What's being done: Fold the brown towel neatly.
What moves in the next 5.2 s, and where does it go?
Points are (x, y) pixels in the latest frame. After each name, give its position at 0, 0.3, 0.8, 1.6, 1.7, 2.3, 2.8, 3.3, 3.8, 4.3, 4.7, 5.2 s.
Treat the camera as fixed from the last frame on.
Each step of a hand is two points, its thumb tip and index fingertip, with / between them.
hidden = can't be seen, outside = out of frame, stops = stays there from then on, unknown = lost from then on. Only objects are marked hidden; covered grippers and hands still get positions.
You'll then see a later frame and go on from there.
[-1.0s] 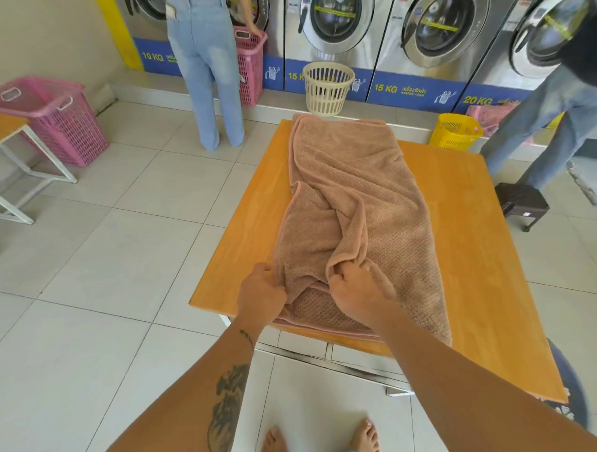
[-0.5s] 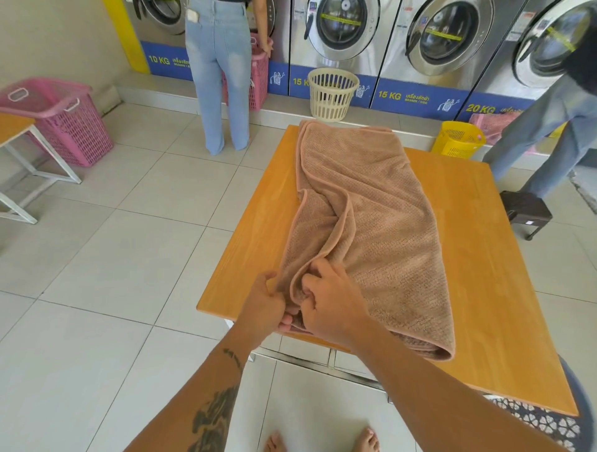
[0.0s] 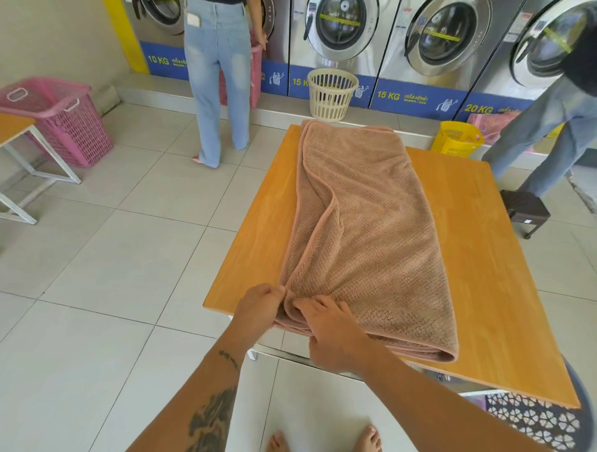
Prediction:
brown towel: (368, 233) (367, 233) (365, 236) (376, 241) (384, 242) (407, 216) (368, 194) (358, 199) (367, 183) (387, 193) (402, 183) (383, 162)
left hand: (284, 288)/(285, 300) (280, 306)/(277, 294) (294, 309)/(304, 299) (304, 331)/(319, 318) (306, 332)/(319, 324) (323, 240)/(324, 224) (322, 169)/(322, 162) (315, 181)/(314, 180) (362, 230)/(357, 209) (344, 250)/(356, 230) (339, 196)/(322, 177) (331, 129)/(333, 121)
right hand: (311, 336)/(293, 303) (318, 347)/(295, 312) (361, 346)/(344, 296) (431, 373)/(412, 336) (439, 363)/(417, 337) (462, 255)/(444, 245) (435, 179)/(425, 181) (401, 190)/(398, 183) (394, 241)/(389, 211) (436, 241)/(415, 219) (467, 198)/(465, 170) (445, 140)/(435, 134)

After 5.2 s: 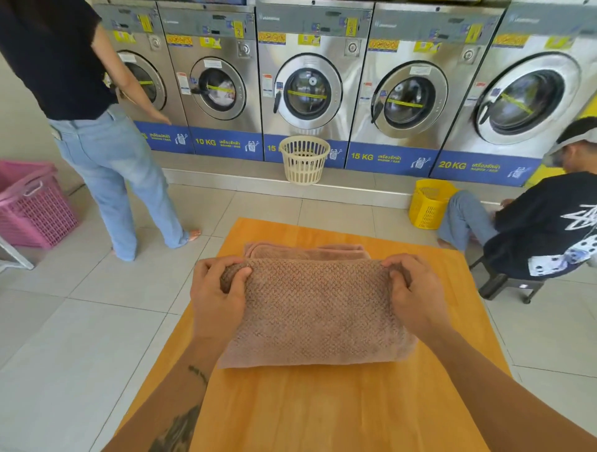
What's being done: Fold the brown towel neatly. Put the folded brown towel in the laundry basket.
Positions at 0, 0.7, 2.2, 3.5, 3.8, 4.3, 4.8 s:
brown towel: (315, 306) (310, 300) outside outside outside outside outside
left hand: (246, 267)/(245, 258) (263, 244)/(265, 244) outside/(320, 384) outside outside outside outside
right hand: (395, 268)/(381, 262) (356, 256)/(356, 243) (420, 436)/(434, 399) outside outside outside outside

